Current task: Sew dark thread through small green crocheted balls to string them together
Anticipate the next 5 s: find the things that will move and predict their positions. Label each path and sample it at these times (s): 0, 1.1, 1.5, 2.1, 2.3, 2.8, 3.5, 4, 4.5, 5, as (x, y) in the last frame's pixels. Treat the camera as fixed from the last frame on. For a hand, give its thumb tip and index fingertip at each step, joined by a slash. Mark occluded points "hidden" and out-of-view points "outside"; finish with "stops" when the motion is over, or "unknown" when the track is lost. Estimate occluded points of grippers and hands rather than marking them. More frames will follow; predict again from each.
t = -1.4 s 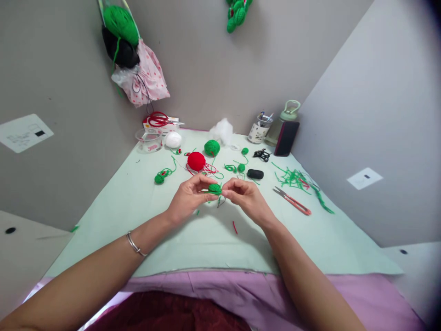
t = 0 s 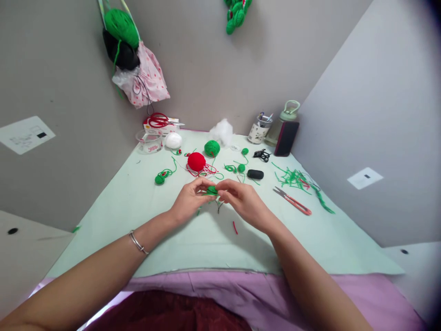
small green crocheted ball: (212, 190) (211, 189) (212, 188) (210, 183) (209, 184) (209, 185) (209, 189) (210, 190) (211, 195) (209, 203)
needle with dark thread: (216, 189) (293, 149) (321, 141) (218, 190) (218, 191) (216, 191) (215, 192) (217, 188) (217, 190) (331, 157)
left hand: (220, 198)/(216, 188) (215, 191)/(217, 187) (214, 191)/(220, 183) (212, 187)/(217, 177) (213, 189)/(216, 178) (213, 192)/(215, 180) (215, 195)/(214, 185) (217, 197)/(217, 188) (219, 201)/(219, 194) (218, 195)/(216, 204)
right hand: (218, 193)/(215, 192) (327, 111)/(309, 133) (334, 132)/(331, 134) (221, 192)/(216, 194) (222, 192)/(217, 195) (219, 194)/(216, 197) (215, 194)/(214, 197) (216, 191)/(218, 187) (222, 187)/(221, 190) (343, 132)/(354, 151)

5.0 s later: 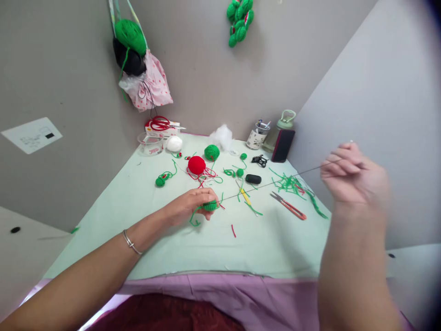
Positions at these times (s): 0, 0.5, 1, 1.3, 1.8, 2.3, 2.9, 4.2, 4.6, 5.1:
small green crocheted ball: (210, 205) (205, 199) (213, 200) (214, 201) (215, 201) (215, 202) (212, 197) (177, 176) stops
needle with dark thread: (325, 165) (270, 196) (239, 211) (238, 209) hidden hidden (238, 209) (269, 163) (252, 141) (235, 159)
orange-handled thread snips: (289, 207) (290, 197) (291, 191) (254, 195) (231, 199) (230, 200) hidden (283, 208) stops
left hand: (219, 198)/(217, 207) (211, 189)/(215, 190) (216, 197)/(222, 191) (218, 203)/(224, 189) (218, 205)/(225, 190) (219, 207)/(225, 191) (215, 202)/(221, 184) (198, 180)/(194, 185) (207, 199)/(210, 200) (211, 196)/(214, 196)
right hand: (335, 142)/(345, 160) (281, 185)/(278, 187) (288, 194)/(285, 196) (256, 196)/(249, 205) (226, 202)/(220, 201) (224, 201)/(220, 204) (264, 201)/(261, 206) (268, 166)/(269, 166) (253, 143)/(256, 143) (236, 158)/(237, 159)

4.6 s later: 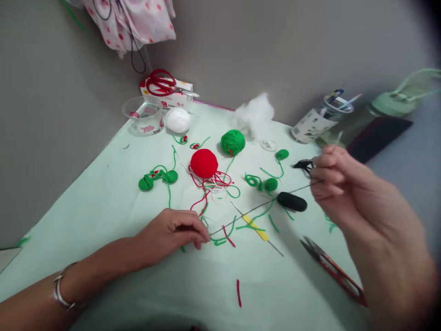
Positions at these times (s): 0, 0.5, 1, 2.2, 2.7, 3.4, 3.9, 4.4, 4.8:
small green crocheted ball: (270, 185) (270, 185) (270, 185) (270, 185) (270, 185) (270, 185) (269, 186) (260, 196) (211, 268)
needle with dark thread: (331, 154) (275, 196) (210, 255) (201, 256) (200, 259) (201, 230) (217, 262) (200, 236) hidden
left hand: (203, 238)/(208, 244) (206, 250)/(212, 251) (199, 254)/(201, 251) (203, 253)/(192, 251) (200, 258)/(181, 242) (198, 277)/(189, 246) (218, 287)/(217, 260) (203, 251)/(202, 235) (206, 271)/(222, 269)
right hand: (328, 156)/(332, 154) (280, 195)/(278, 191) (212, 261)/(207, 261) (204, 268)/(202, 263) (204, 279)/(206, 267) (338, 186)/(329, 164) (271, 178)/(266, 177) (264, 188)/(258, 184) (213, 255)/(216, 233)

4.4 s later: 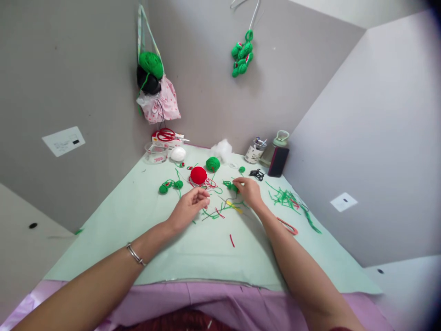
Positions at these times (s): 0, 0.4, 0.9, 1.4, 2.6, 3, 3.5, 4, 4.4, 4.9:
small green crocheted ball: (234, 188) (216, 205) (196, 184) (203, 191) (206, 193) (206, 192) (206, 193) (206, 198) stops
needle with dark thread: (208, 196) hidden hidden hidden (187, 196) (189, 199) (190, 200) (186, 178) (205, 191) (212, 200)
left hand: (211, 200)/(209, 198) (214, 210)/(221, 202) (191, 181)/(193, 181) (202, 187)/(203, 189) (208, 193)/(203, 189) (209, 197)/(203, 192) (210, 196)/(203, 191) (194, 179)/(194, 173) (211, 201)/(211, 193) (213, 202)/(211, 194)
right hand: (235, 182)/(232, 183) (216, 195)/(215, 196) (222, 192)/(219, 193) (210, 204)/(205, 205) (213, 202)/(211, 205) (213, 203)/(210, 203) (212, 203)/(210, 201) (211, 206)/(211, 205) stops

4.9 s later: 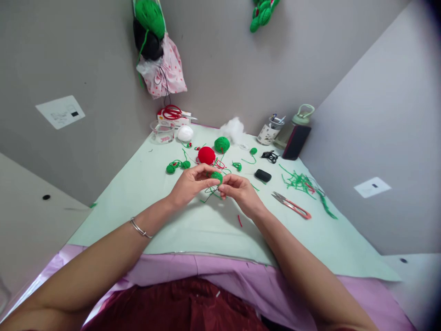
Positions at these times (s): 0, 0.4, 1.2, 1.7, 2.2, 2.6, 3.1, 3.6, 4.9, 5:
small green crocheted ball: (216, 178) (213, 194) (215, 195) (215, 189) (220, 187) (215, 180) (216, 183) (211, 172) stops
needle with dark thread: (221, 180) (233, 179) (238, 168) (285, 171) (229, 185) (224, 185) (229, 175) (219, 183) stops
left hand: (222, 182)/(220, 174) (217, 200)/(216, 194) (220, 197)/(218, 193) (220, 188)/(224, 187) (223, 192)/(227, 185) (220, 181)/(217, 180) (221, 185)/(218, 183) (216, 179)/(214, 169) stops
right hand: (218, 187)/(220, 187) (232, 178)/(231, 177) (238, 171)/(239, 173) (287, 154)/(295, 163) (232, 174)/(224, 179) (225, 186)/(219, 196) (233, 175)/(234, 179) (224, 188)/(215, 192) (219, 186)/(219, 190) (219, 186)/(220, 190)

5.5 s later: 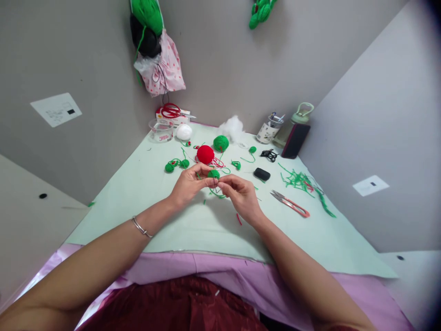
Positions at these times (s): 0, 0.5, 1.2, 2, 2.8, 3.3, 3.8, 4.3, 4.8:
small green crocheted ball: (214, 175) (213, 174) (214, 174) (214, 181) (222, 194) (221, 199) (222, 187) (214, 173) (213, 172)
needle with dark thread: (218, 181) (217, 180) (217, 179) (218, 177) (275, 158) (266, 160) (275, 152) (222, 181) (218, 183)
left hand: (219, 180)/(214, 173) (218, 177)/(213, 173) (219, 178)/(212, 176) (219, 187)/(220, 178) (225, 200)/(228, 192) (223, 205)/(229, 199) (225, 194)/(228, 184) (216, 177)/(216, 168) (216, 178)/(213, 167)
right hand: (218, 183)/(218, 187) (218, 183)/(216, 184) (217, 181)/(217, 186) (219, 180)/(218, 182) (274, 152)/(279, 158) (267, 152)/(263, 156) (274, 148)/(269, 160) (224, 183)/(220, 186) (220, 186)/(219, 191)

